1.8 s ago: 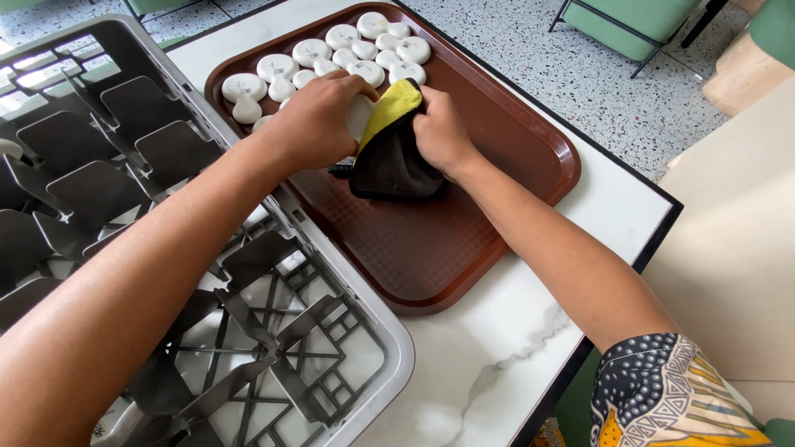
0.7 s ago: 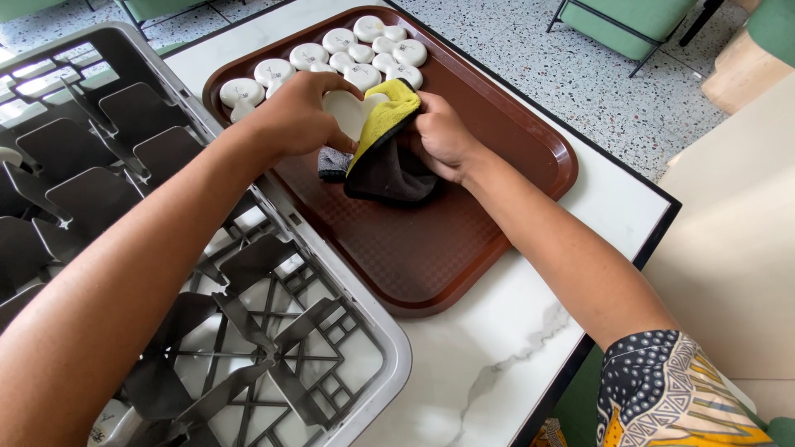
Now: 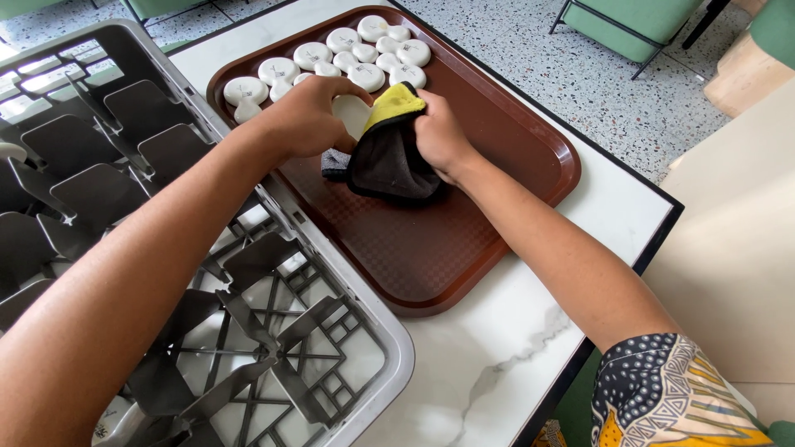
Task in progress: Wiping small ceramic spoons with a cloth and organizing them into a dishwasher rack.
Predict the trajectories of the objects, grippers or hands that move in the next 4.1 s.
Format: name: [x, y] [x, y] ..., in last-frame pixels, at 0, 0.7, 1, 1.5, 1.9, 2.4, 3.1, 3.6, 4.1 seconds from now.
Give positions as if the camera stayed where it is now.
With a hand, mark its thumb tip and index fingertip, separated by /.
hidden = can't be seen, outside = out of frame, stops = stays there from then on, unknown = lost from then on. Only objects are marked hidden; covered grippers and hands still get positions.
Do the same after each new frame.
grey and yellow cloth: [390, 149] [387, 152] [385, 151] [386, 154] [387, 153] [387, 153] [395, 155] [398, 174] [372, 173]
white ceramic spoon: [352, 113] [357, 122] [354, 101] [360, 124] [366, 107] [362, 84] [365, 106] [360, 150] hidden
left hand: [349, 149]/[371, 110] [355, 153]/[379, 102] [361, 143]/[366, 84] [346, 141]/[376, 103] [345, 145]/[379, 103] [364, 125]/[358, 68] [356, 133]/[372, 102] [358, 164]/[349, 147] [339, 160]/[340, 146]
right hand: [416, 125]/[392, 113] [393, 126]/[389, 114] [369, 128]/[386, 84] [392, 122]/[390, 98] [380, 127]/[396, 89] [380, 117]/[391, 97] [384, 118]/[398, 131] [384, 144]/[383, 104] [581, 92]/[529, 11]

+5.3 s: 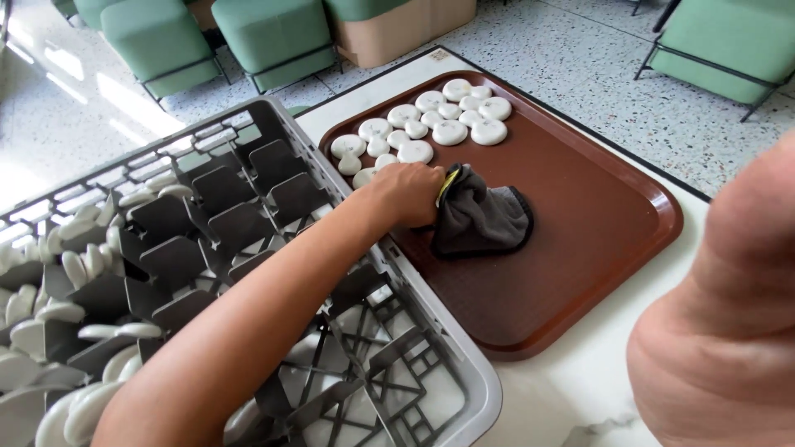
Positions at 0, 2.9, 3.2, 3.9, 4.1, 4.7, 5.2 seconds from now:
grey and yellow cloth: [478, 215] [477, 219] [481, 219] [483, 222] [492, 217] [488, 194] [484, 192]
white ceramic spoon: hidden hidden hidden [446, 205] [460, 195] [470, 156] [461, 152]
left hand: [430, 206]/[432, 189] [434, 222]/[431, 189] [436, 211]/[436, 187] [447, 221]/[445, 184] [471, 219]/[439, 188] [470, 179]/[450, 151] [463, 178]/[446, 145]

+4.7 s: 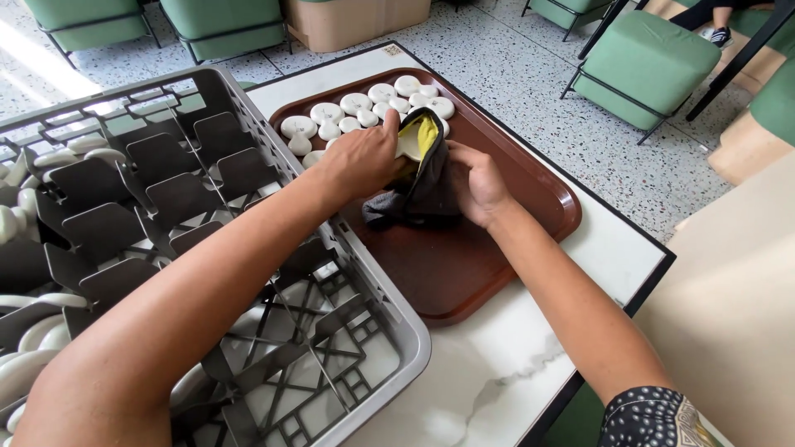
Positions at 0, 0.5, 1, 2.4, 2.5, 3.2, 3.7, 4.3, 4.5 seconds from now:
left hand: [408, 162]/[391, 135] [402, 160]/[387, 129] [390, 169]/[385, 130] [413, 175]/[405, 134] [409, 171]/[401, 132] [411, 180]/[402, 128] [407, 183]/[398, 139] [384, 176]/[388, 139] [384, 180]/[392, 141]
right hand: [439, 157]/[427, 140] [434, 147]/[424, 125] [424, 127]/[422, 116] [421, 146]/[419, 155] [426, 143]/[422, 151] [416, 137]/[412, 143] [405, 149]/[409, 140] [411, 164]/[405, 131] [404, 160]/[408, 139]

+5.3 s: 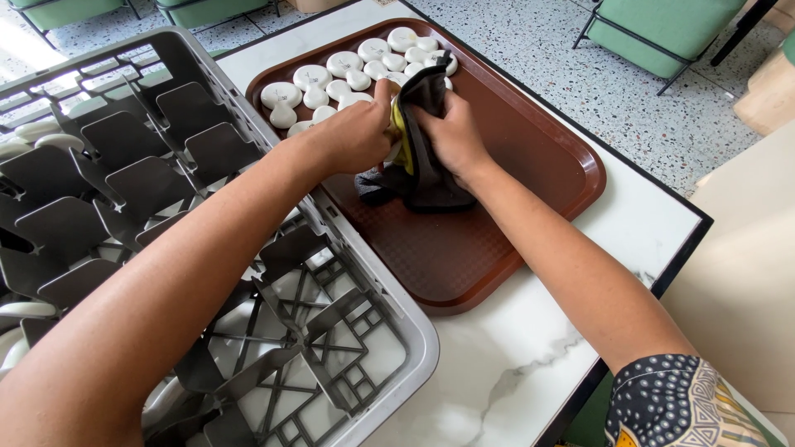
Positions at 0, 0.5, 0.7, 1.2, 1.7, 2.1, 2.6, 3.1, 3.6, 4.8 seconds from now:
white ceramic spoon: [396, 114] [391, 116] [395, 112] [388, 123] [387, 124] [386, 125] [389, 118] [387, 106] [389, 112] [389, 130]
left hand: [388, 132]/[395, 102] [395, 115]/[397, 80] [394, 125]/[404, 85] [371, 142]/[392, 107] [368, 139]/[377, 116] [360, 120]/[374, 105] [373, 143]/[387, 103] [373, 133]/[382, 96] [371, 137]/[381, 109] [370, 143]/[381, 117]
right hand: [404, 104]/[407, 99] [405, 100]/[413, 93] [424, 87]/[416, 93] [410, 101]/[412, 105] [396, 132]/[397, 116] [414, 109]/[409, 107] [403, 107]/[403, 102] [399, 116]/[405, 101] [419, 105]/[410, 100] [408, 107]/[407, 103]

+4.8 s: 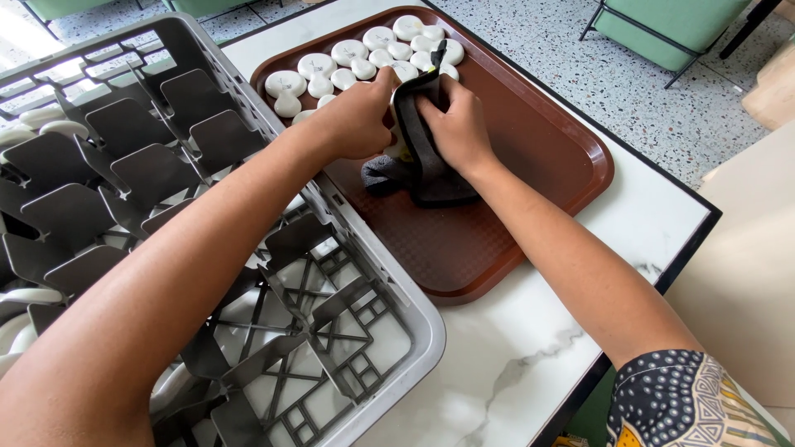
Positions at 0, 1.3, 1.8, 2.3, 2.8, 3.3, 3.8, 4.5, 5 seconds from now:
white ceramic spoon: [395, 118] [394, 118] [403, 82] [391, 89] [390, 91] [388, 90] [395, 86] [393, 77] [390, 73]
left hand: [376, 131]/[387, 105] [378, 125]/[396, 100] [385, 99]/[391, 77] [383, 88]/[385, 90] [393, 75]/[392, 77] [387, 74]/[382, 81] [401, 77]/[410, 64] [395, 63]/[402, 54] [400, 76]/[392, 78]
right hand: [414, 95]/[413, 91] [402, 108]/[410, 78] [423, 106]/[414, 76] [419, 96]/[422, 109] [411, 106]/[410, 108] [416, 97]/[417, 114] [425, 81]/[400, 103] [429, 92]/[399, 95] [409, 105]/[404, 88]

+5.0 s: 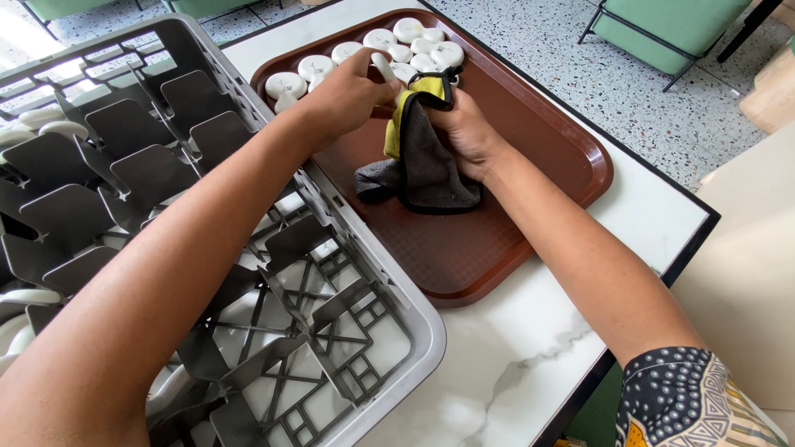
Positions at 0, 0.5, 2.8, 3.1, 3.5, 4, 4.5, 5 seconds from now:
grey and yellow cloth: [424, 149] [426, 143] [511, 162] [499, 155] stops
white ceramic spoon: [390, 77] [387, 85] hidden [365, 18] [413, 47] [480, 34] [500, 73] [489, 86]
left hand: [400, 79]/[391, 82] [391, 94]/[385, 77] unknown
right hand: [409, 109]/[404, 91] [425, 84]/[432, 93] [581, 144]/[593, 114] [512, 83]/[512, 6] [419, 58]/[415, 38] [508, 32]/[500, 26] [520, 49]/[509, 53] [491, 76]/[493, 61]

